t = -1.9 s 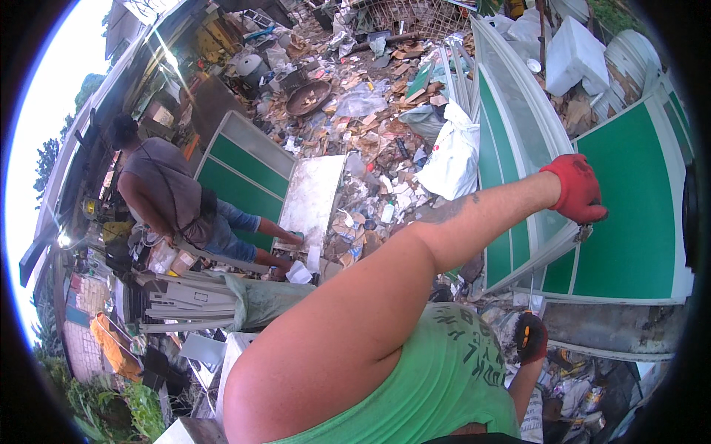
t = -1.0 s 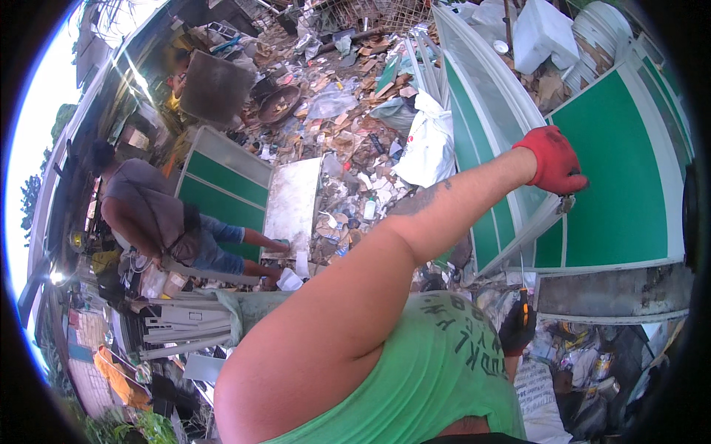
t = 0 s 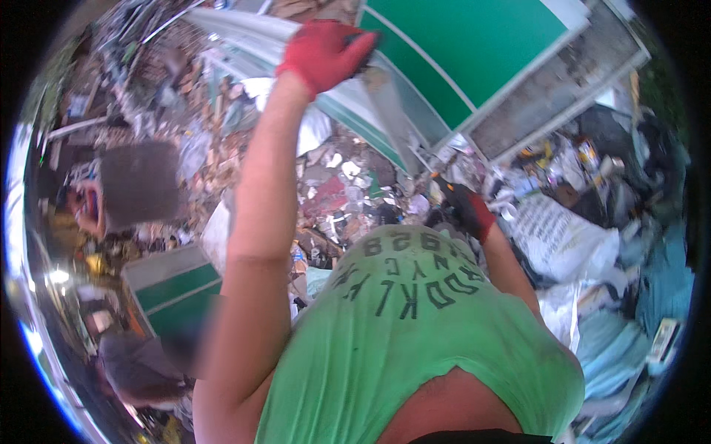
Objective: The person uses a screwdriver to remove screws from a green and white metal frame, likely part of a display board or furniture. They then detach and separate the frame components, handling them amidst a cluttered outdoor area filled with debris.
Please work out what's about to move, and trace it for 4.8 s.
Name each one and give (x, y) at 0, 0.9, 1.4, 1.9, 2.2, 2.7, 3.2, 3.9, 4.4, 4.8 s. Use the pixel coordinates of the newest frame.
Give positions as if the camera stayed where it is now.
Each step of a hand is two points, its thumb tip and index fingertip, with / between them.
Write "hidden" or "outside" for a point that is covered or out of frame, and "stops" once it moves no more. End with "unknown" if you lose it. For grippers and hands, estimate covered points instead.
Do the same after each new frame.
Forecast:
green and white aluminium-framed panel: (339, 105) (274, 88) (267, 80) (274, 76) (275, 76) (354, 96) (314, 97) (361, 101) (391, 126) (370, 118)
black and orange screwdriver: (439, 181) (444, 172) (441, 166) (431, 162) (431, 160) (419, 153) (413, 143) (474, 236) (454, 318) (459, 332)
left hand: (377, 41)/(358, 49) (386, 43)/(371, 50) (379, 48)/(362, 60) (376, 48)/(363, 58) (380, 45)/(367, 53) (370, 39)/(361, 39) (381, 42)/(366, 46) (328, 37)/(327, 34) (310, 21)/(315, 38) (290, 15)/(297, 32)
right hand: (454, 194)/(450, 190) (448, 178)/(444, 168) (440, 172)/(446, 164) (431, 162)/(428, 159) (433, 158)/(433, 156) (419, 153)/(420, 149) (411, 143)/(410, 137) (490, 187)/(486, 190) (487, 290)/(483, 288) (475, 310)/(477, 307)

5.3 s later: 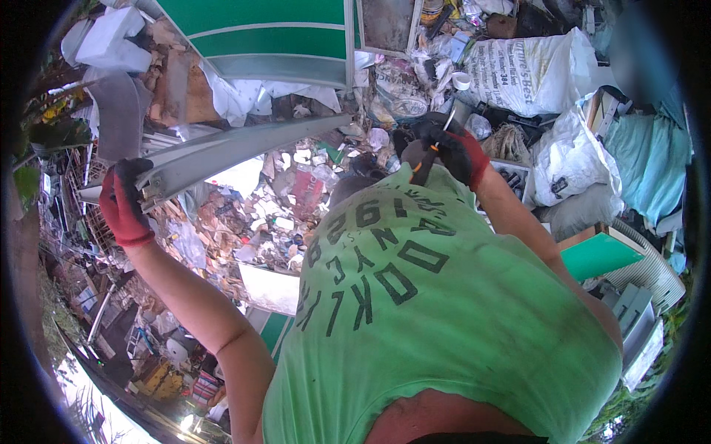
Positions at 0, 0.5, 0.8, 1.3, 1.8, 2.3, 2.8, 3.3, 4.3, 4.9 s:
green and white aluminium-framed panel: (217, 152) (167, 193) (131, 218) (131, 232) (122, 236) (176, 149) (190, 130) (202, 122) (218, 112) (219, 110)
black and orange screwdriver: (432, 150) (402, 141) (397, 127) (357, 131) (341, 142) (364, 130) (349, 133) (349, 132) (355, 130) (346, 127)
left hand: (118, 171)/(134, 162) (146, 151)/(148, 144) (140, 156)/(155, 152) (168, 204)/(173, 191) (174, 221)/(166, 212) (145, 210)/(147, 193) (120, 181)/(135, 168) (124, 174)/(133, 162) (113, 173)/(126, 159) (122, 169)/(124, 157)
right hand: (434, 132)/(423, 125) (393, 135)/(391, 126) (390, 127)/(387, 112) (365, 140)/(362, 129) (335, 147)/(336, 141) (363, 137)/(359, 132) (354, 138)/(351, 131) (355, 139)/(349, 130) (349, 129)/(346, 130) (347, 133)/(348, 123)

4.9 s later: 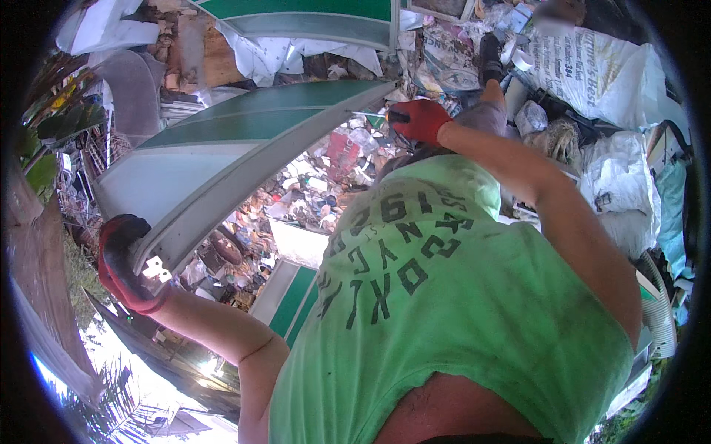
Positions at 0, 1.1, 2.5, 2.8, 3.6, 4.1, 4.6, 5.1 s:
green and white aluminium-framed panel: (233, 135) (239, 116) (237, 110) (238, 111) (241, 110) (239, 107) stops
black and orange screwdriver: (393, 117) (390, 117) (388, 109) (388, 116) (389, 110) (386, 115) (390, 106) (389, 101)
left hand: (132, 249)/(129, 227) (132, 263)/(120, 227) (118, 263)/(111, 224) (109, 259)/(112, 224) (102, 258)/(106, 221) (78, 242)/(98, 213) (84, 244)/(99, 217) (85, 240)/(101, 217)
right hand: (395, 126)/(396, 111) (401, 119)/(387, 121) (403, 115)/(390, 102) (404, 129)/(389, 112) (407, 120)/(386, 104) (400, 119)/(386, 114) (411, 116)/(392, 104) (405, 115)/(388, 98)

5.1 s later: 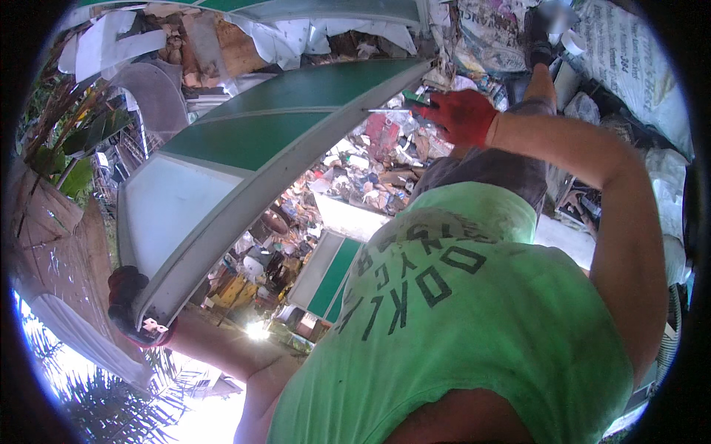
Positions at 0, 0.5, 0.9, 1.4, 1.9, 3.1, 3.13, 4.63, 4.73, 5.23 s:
green and white aluminium-framed panel: (235, 148) (237, 148) (237, 148) (237, 146) (240, 148) (239, 151) (237, 153) (239, 162) stops
black and orange screwdriver: (416, 110) (412, 123) (415, 109) (414, 109) (415, 124) (416, 115) (415, 118) (420, 121) stops
left hand: (130, 315)/(137, 287) (135, 320)/(137, 296) (132, 319)/(134, 287) (129, 317)/(130, 293) (134, 322)/(133, 298) (140, 328)/(142, 304) (142, 328)/(142, 304) (151, 334)/(148, 304) (146, 330)/(145, 301) (142, 337)/(148, 307)
right hand: (436, 127)/(414, 106) (426, 137)/(409, 119) (428, 109)/(414, 98) (437, 125)/(415, 105) (429, 128)/(421, 137) (429, 114)/(416, 105) (430, 117)/(417, 112) (435, 135)/(425, 114) (435, 136)/(423, 120) (437, 134)/(420, 118)

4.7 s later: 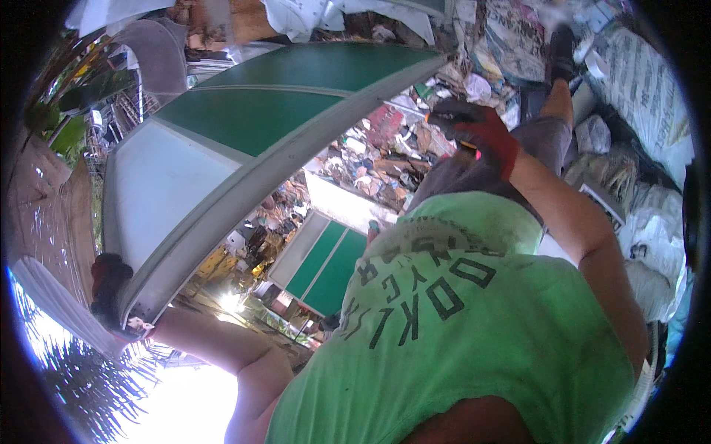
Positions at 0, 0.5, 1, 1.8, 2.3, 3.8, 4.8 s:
green and white aluminium-framed panel: (233, 130) (235, 131) (240, 135) (241, 130) (238, 132) (240, 142) (252, 141)
black and orange screwdriver: (431, 115) (435, 117) (433, 125) (428, 131) (431, 107) (433, 123) (440, 119)
left hand: (117, 309)/(118, 276) (112, 318)/(120, 284) (116, 316)/(119, 285) (119, 312)/(119, 284) (121, 316)/(121, 286) (134, 328)/(131, 294) (130, 317)/(128, 283)
right hand: (449, 130)/(439, 112) (451, 129)/(435, 110) (462, 126)/(440, 119) (450, 145)/(433, 129) (452, 119)/(436, 103) (452, 133)/(437, 110) (484, 113)/(475, 108)

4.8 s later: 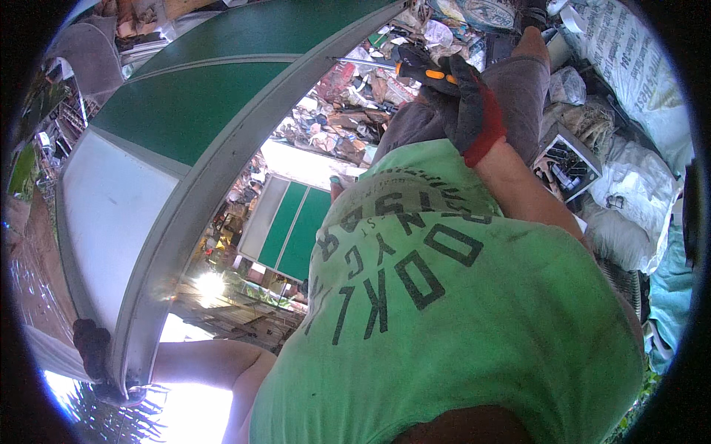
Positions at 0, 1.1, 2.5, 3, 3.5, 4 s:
left hand: (117, 369)/(102, 333) (110, 362)/(94, 323) (102, 362)/(83, 319) (100, 360)/(81, 316) (103, 363)/(82, 318) (107, 362)/(85, 317)
right hand: (458, 63)/(446, 57) (459, 77)/(451, 89) (450, 82)/(452, 55) (442, 77)/(446, 48) (436, 85)/(433, 62) (410, 73)/(415, 52)

